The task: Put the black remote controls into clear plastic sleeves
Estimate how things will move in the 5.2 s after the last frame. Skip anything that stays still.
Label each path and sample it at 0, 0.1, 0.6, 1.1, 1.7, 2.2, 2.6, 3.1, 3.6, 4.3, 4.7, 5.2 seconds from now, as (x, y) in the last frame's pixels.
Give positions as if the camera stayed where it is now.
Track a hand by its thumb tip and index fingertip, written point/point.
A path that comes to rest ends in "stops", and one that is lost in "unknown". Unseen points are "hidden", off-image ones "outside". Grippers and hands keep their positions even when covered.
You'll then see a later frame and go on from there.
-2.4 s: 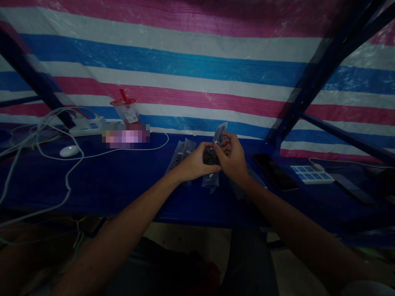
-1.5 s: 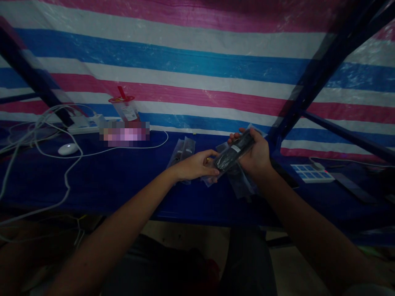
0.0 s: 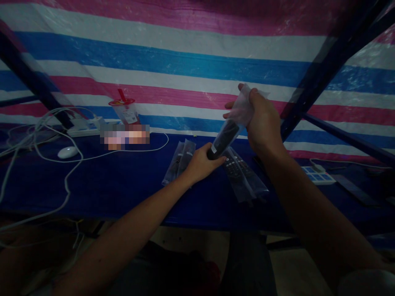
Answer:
black remote control: (223, 140) (224, 141) (221, 147) (210, 137) (220, 150) (225, 148) (227, 150) (225, 151) (226, 151) (231, 146) stops
clear plastic sleeve: (236, 120) (240, 115) (253, 130) (249, 141) (245, 147) (251, 144) (254, 139) (251, 140) (250, 141) stops
black battery cover: hidden hidden hidden hidden hidden (210, 151) (210, 158) (209, 159) (210, 158) (206, 147) (202, 141) (210, 150)
left hand: (226, 158)/(217, 157) (226, 158)/(216, 157) (221, 157)/(212, 147) (214, 150)/(204, 141) (220, 162)/(215, 147) (214, 147)/(208, 152) (217, 155)/(211, 156) (215, 156)/(211, 157) (216, 155)/(213, 155) (214, 152)/(212, 144) (209, 143)/(207, 140) (215, 157)/(214, 146)
right hand: (252, 84)/(238, 87) (261, 79)/(243, 83) (245, 119)/(236, 125) (253, 131)/(241, 137) (227, 144)/(224, 144) (232, 141)/(231, 142) (232, 140)/(231, 143) (232, 141)/(231, 143) (234, 140)/(234, 144) (240, 137)/(241, 141) stops

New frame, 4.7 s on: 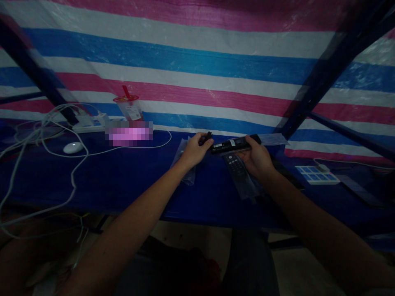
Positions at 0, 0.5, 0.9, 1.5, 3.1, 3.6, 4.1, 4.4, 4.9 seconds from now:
black remote control: (236, 144) (233, 144) (232, 144) (231, 143) hidden hidden (198, 139) (204, 141) (223, 140)
black battery cover: (205, 138) (214, 147) (214, 149) (215, 147) hidden hidden hidden hidden hidden
left hand: (212, 140)/(210, 138) (218, 154)/(218, 143) (218, 155)/(220, 144) (212, 145)/(216, 143) unknown
right hand: (246, 136)/(245, 140) (245, 135)/(244, 139) (241, 136)/(240, 139) (241, 136)/(241, 137) (260, 131)/(252, 131) (260, 134)/(251, 133) (256, 133)/(247, 135) (249, 134)/(243, 135) (235, 143)/(240, 133)

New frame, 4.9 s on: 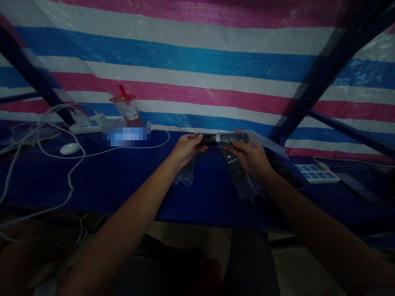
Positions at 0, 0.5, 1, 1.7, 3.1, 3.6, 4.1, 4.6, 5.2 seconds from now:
black remote control: (221, 139) (231, 143) (245, 148) (244, 138) (194, 162) stops
clear plastic sleeve: (251, 141) (258, 142) (258, 147) (235, 141) (194, 165) stops
black remote control: (236, 169) (236, 169) (236, 169) (236, 169) (235, 167) (229, 164) (240, 155) (230, 142) (230, 138)
clear plastic sleeve: (238, 173) (238, 173) (238, 173) (238, 173) (237, 171) (234, 171) (240, 163) (232, 141) (228, 140)
left hand: (204, 135)/(203, 138) (211, 136)/(209, 142) (214, 144)/(210, 146) (198, 133)/(197, 141) (202, 154)/(198, 149) (202, 151)/(199, 149) (206, 143)/(205, 146) (223, 159)/(222, 143) (221, 145)/(222, 146)
right hand: (233, 142)/(238, 132) (224, 147)/(227, 135) (218, 153)/(219, 142) (239, 134)/(238, 137) (225, 162)/(230, 152) (228, 167)/(224, 156) (232, 151)/(234, 147) (229, 139)/(235, 138) (247, 116)/(246, 122)

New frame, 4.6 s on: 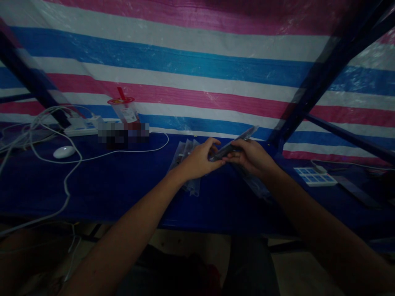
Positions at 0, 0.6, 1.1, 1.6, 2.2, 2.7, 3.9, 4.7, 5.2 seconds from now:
black remote control: (231, 146) (231, 142) (231, 128) (217, 130) (218, 132) (208, 137) (226, 147) stops
clear plastic sleeve: (233, 145) (228, 144) (231, 125) (231, 108) (246, 109) (262, 136) (247, 142) (250, 144) (250, 143)
left hand: (224, 163)/(222, 147) (221, 149)/(222, 150) (220, 153)/(215, 146) (219, 150)/(210, 146) (213, 147)/(208, 140) (205, 146)/(198, 140) (221, 151)/(211, 146) (213, 148)/(211, 147) (212, 149)/(211, 147)
right hand: (229, 143)/(235, 141) (247, 120)/(246, 126) (253, 96)/(246, 106) (256, 80)/(242, 87) (259, 103)/(254, 111) (266, 130)/(257, 131) (243, 138)/(236, 138) (235, 142)/(232, 141) (235, 142)/(233, 141)

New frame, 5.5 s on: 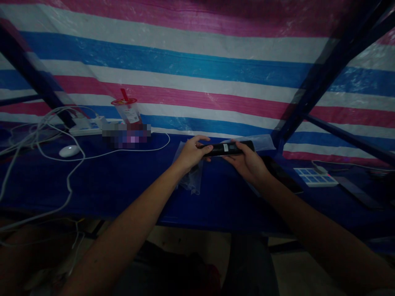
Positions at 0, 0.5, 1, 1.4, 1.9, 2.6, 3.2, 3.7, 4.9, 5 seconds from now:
black remote control: (228, 148) (231, 147) (232, 147) (233, 147) (229, 148) (229, 147) (229, 147) (229, 147) (196, 142) (196, 143)
black battery cover: (209, 149) (209, 147) (201, 139) (205, 141) (211, 149) (210, 147) (212, 148) (213, 147) hidden hidden
left hand: (213, 147)/(212, 143) (216, 152)/(215, 144) (205, 134)/(205, 139) (212, 145)/(211, 139) (216, 154)/(218, 143) (214, 147)/(217, 142) (211, 147)/(211, 144) (212, 145)/(211, 144) (183, 139)/(181, 138) (183, 139)/(180, 138)
right hand: (235, 142)/(234, 142) (239, 141)/(237, 142) (242, 142)/(240, 142) (241, 141)/(240, 142) (238, 141)/(236, 141) (238, 142)/(236, 140) (237, 142)/(236, 138) (236, 142)/(236, 139) (253, 136)/(247, 136) (252, 135)/(246, 136)

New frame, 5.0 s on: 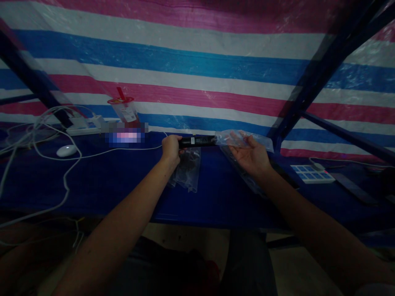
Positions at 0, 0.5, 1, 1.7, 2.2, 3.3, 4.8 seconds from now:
black remote control: (194, 141) (192, 140) (196, 140) (210, 139) (219, 142) (231, 145) (204, 161)
clear plastic sleeve: (244, 140) (249, 139) (247, 141) (246, 141) (244, 144) (232, 144) (204, 164)
left hand: (180, 137)/(178, 137) (178, 135)/(176, 135) (183, 136)/(181, 136) (197, 137)/(197, 137) (204, 138)/(203, 140) (198, 137)/(194, 140) (188, 143)/(187, 147)
right hand: (249, 133)/(243, 134) (252, 132)/(244, 133) (243, 136)/(239, 134) (231, 143)/(235, 135) (223, 148)/(229, 136) (214, 146)/(218, 138) (200, 147)/(200, 138)

